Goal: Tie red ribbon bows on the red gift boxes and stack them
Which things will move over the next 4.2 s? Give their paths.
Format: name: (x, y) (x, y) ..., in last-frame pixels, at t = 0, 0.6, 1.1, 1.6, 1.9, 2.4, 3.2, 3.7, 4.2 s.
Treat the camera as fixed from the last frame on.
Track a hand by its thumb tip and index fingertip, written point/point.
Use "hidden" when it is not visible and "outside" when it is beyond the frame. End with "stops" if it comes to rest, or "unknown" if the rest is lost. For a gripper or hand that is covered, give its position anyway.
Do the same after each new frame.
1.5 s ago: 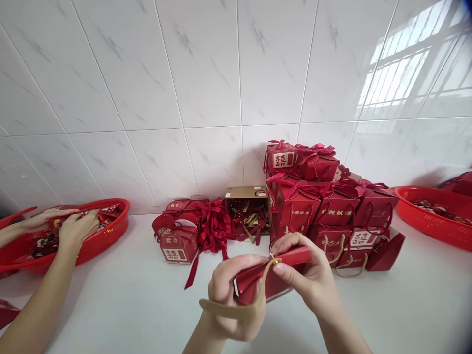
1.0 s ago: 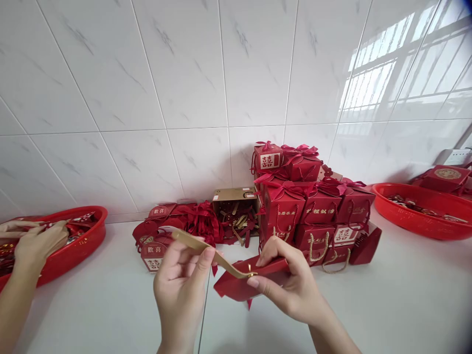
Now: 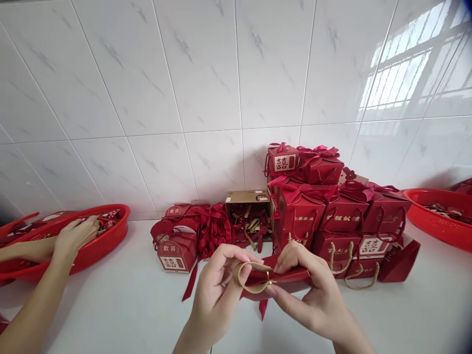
dark red gift box: (274, 278) (268, 290) (268, 298) (276, 263) (278, 261) (267, 271) (278, 274) (268, 283) (262, 290)
tan strap handle: (247, 277) (250, 281) (255, 286) (255, 293) (254, 293) (248, 301) (257, 284) (259, 270) (255, 263)
left hand: (249, 267)/(251, 267) (246, 267)/(249, 267) (249, 270)/(261, 273) (253, 285)/(258, 288) (254, 291)/(261, 283) (251, 299)/(256, 271) (258, 291)/(257, 263) (258, 278)/(255, 240) (258, 276)/(250, 243)
right hand: (269, 287)/(284, 280) (261, 293)/(274, 285) (259, 294)/(271, 286) (272, 275)/(287, 276) (276, 281)/(292, 289) (270, 294)/(285, 300) (276, 290)/(294, 291) (267, 276)/(265, 270) (268, 272)/(269, 273)

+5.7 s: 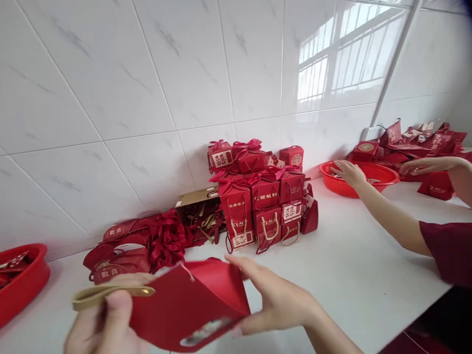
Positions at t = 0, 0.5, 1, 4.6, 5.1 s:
dark red gift box: (190, 303) (334, 328) hidden hidden hidden
right hand: (239, 344)/(228, 254) outside/(335, 303) unknown

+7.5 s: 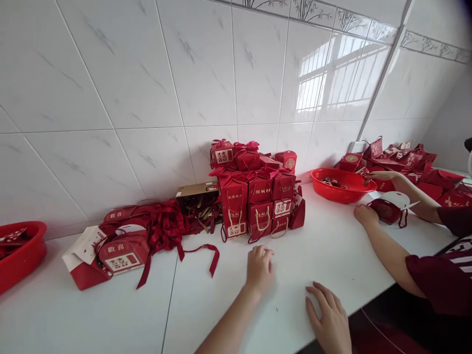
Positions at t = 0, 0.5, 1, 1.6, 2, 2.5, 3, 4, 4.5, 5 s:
long red ribbon: (209, 247) (201, 289) (227, 351) (203, 317) (197, 314) stops
red strap handle: hidden hidden hidden hidden hidden hidden (217, 253) outside outside outside
left hand: (266, 263)/(273, 255) (204, 353)/(216, 341) unknown
right hand: (308, 301)/(307, 291) (289, 333)/(284, 325) outside (280, 304)/(276, 300) (271, 293)/(270, 289) (269, 289)/(266, 296) (273, 279)/(269, 274) (241, 350)/outside outside outside

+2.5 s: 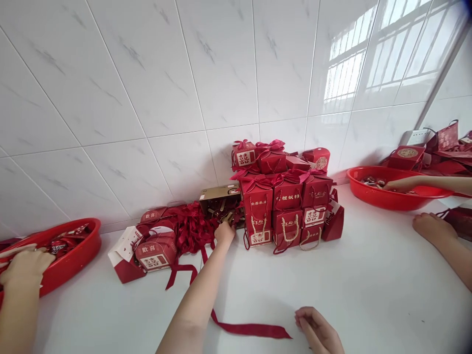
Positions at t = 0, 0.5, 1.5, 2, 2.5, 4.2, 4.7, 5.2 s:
red strap handle: hidden (240, 262) outside outside outside hidden hidden outside
cream and red cartoon gift box: (127, 255) (127, 255) (127, 255) (127, 255) (127, 255) (127, 255) (124, 258) outside
left hand: (234, 224)/(230, 222) (236, 255)/(237, 265) outside outside outside outside (126, 254)/(101, 250) outside/(90, 351)
right hand: (301, 312)/(296, 318) (305, 301)/(300, 293) outside outside outside unknown

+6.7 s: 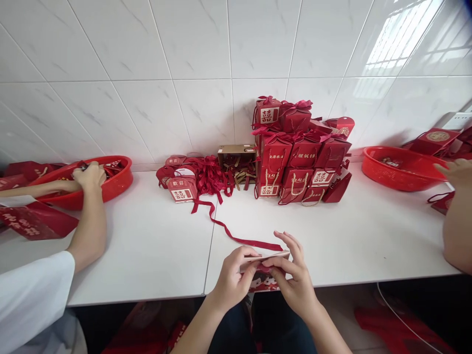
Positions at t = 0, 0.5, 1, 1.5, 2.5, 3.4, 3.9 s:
red strap handle: (264, 267) (264, 260) (260, 259) (246, 267) (248, 289) (246, 297) (251, 301)
cream and red cartoon gift box: (264, 272) (266, 270) (270, 266) (265, 275) (261, 283) (254, 286) (250, 285)
left hand: (254, 262)/(258, 258) (265, 270)/(258, 257) (263, 256)/(252, 248) (241, 275)/(245, 268) (248, 282)/(262, 282) (247, 290)/(252, 281) (249, 292)/(257, 295)
right hand: (274, 262)/(262, 265) (269, 256)/(273, 246) (268, 256)/(275, 256) (272, 264)/(281, 260) (265, 294)/(275, 297) (263, 297)/(273, 300) (264, 294)/(275, 296)

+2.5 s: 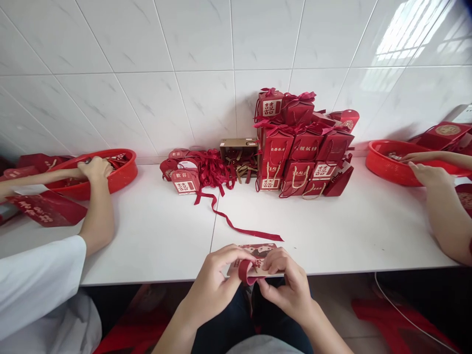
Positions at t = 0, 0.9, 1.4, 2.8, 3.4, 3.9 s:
red strap handle: (247, 271) (245, 278) (250, 282) (247, 267) (242, 250) (243, 250)
cream and red cartoon gift box: (258, 262) (253, 264) (250, 266) (252, 269) stops
left hand: (247, 265)/(260, 265) (246, 272)/(251, 265) (248, 275)/(255, 277) (244, 265)/(244, 258) (243, 249)/(244, 253) (237, 254)/(240, 244)
right hand: (263, 277)/(272, 278) (261, 279)/(270, 281) (262, 277)/(272, 278) (263, 266)/(259, 272) (256, 253)/(257, 258) (256, 252)/(256, 256)

